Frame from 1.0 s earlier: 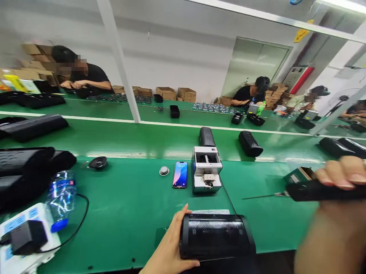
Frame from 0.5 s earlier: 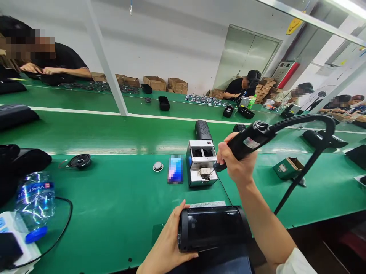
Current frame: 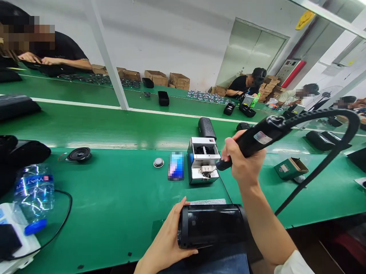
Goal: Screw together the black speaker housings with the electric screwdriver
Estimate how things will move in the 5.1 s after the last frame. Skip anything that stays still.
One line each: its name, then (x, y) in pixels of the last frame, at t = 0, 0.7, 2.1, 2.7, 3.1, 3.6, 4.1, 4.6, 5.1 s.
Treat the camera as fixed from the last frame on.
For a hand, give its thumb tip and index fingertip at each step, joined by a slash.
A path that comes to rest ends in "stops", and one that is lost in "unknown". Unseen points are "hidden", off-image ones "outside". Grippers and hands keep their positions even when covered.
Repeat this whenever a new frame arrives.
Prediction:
black electric screwdriver: (252, 141) (244, 135) (209, 170) (242, 164) (256, 139) (241, 134) (240, 132) (249, 129) (244, 129)
left hand: (192, 250)/(182, 198) (193, 250)/(181, 197) (198, 256)/(191, 206) (193, 250)/(187, 204) stops
right hand: (224, 137)/(231, 142) (219, 135)/(226, 139) (180, 179)/(189, 180) (211, 173)/(213, 159) (230, 137)/(236, 141) (218, 136)/(224, 134) (215, 136)/(222, 138) (223, 128)/(231, 135) (219, 131)/(226, 133)

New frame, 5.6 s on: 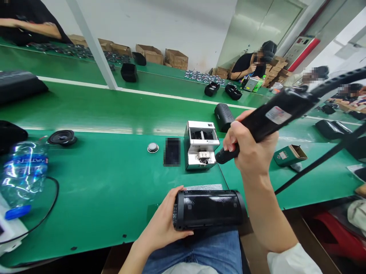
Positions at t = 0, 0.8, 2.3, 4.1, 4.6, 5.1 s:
black electric screwdriver: (263, 122) (237, 158) (258, 120) (277, 171) (299, 171) (336, 172)
right hand: (232, 122)/(240, 125) (206, 160)/(216, 158) (229, 118)/(236, 121) (259, 171)/(254, 166) unknown

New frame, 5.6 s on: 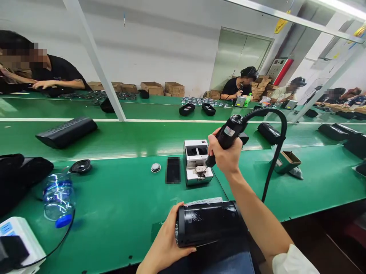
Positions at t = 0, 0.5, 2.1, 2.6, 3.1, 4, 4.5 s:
black electric screwdriver: (226, 137) (225, 134) (269, 166) (277, 175) (310, 158) (300, 150) (282, 134)
right hand: (207, 134)/(213, 137) (207, 133)/(213, 137) (248, 164)/(254, 165) (248, 173)/(254, 175) (270, 154)/(276, 154) (275, 141)/(283, 142) (248, 127)/(259, 125)

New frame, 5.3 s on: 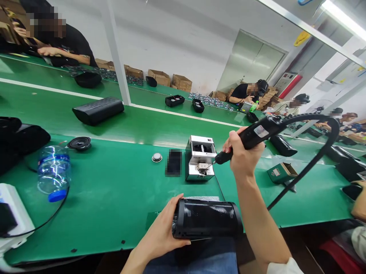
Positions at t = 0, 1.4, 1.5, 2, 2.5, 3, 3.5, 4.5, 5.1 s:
black electric screwdriver: (250, 137) (237, 262) (228, 253) (238, 186) (242, 156) (245, 139) (243, 136) (307, 259) (290, 234)
black speaker housing: (206, 219) (206, 223) (204, 221) (195, 212) (202, 219) (208, 219) (207, 219) (207, 219) (209, 221)
left hand: (183, 241)/(183, 195) (194, 250)/(182, 193) (195, 249)/(182, 193) (195, 241)/(189, 195) (191, 246)/(184, 195) (182, 241)/(181, 193) (183, 240)/(181, 193) (188, 240)/(183, 193) (192, 245)/(187, 195)
right hand: (226, 132)/(233, 138) (198, 232)/(210, 234) (194, 232)/(206, 233) unknown

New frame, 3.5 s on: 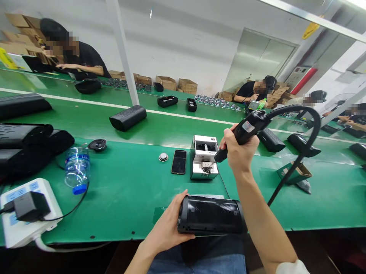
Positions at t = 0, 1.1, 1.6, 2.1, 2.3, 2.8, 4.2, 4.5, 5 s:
black electric screwdriver: (242, 132) (290, 237) (277, 217) (268, 203) (264, 197) (239, 134) outside outside (300, 140)
black speaker housing: (212, 216) (212, 216) (213, 218) (212, 218) (213, 216) (212, 217) (206, 217) (203, 216) (210, 215)
left hand: (189, 236)/(186, 191) (193, 236)/(188, 190) (198, 241)/(191, 192) (197, 241)/(190, 192) (193, 239)/(188, 191) (191, 235)/(187, 190) (188, 225)/(184, 192) (186, 220)/(181, 191) (182, 231)/(183, 191)
right hand: (224, 130)/(229, 135) (276, 223)/(287, 225) unknown

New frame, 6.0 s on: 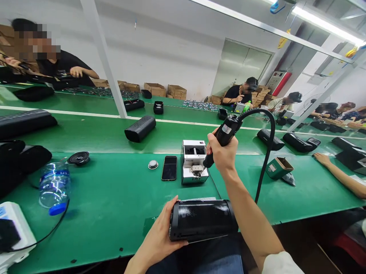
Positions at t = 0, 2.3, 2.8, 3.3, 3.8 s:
black electric screwdriver: (223, 136) (266, 149) (221, 134) (219, 135) (241, 144)
right hand: (206, 134)/(212, 139) (236, 149)/(239, 147) (204, 133)/(209, 137) (204, 134)/(210, 139) (221, 141)/(227, 144)

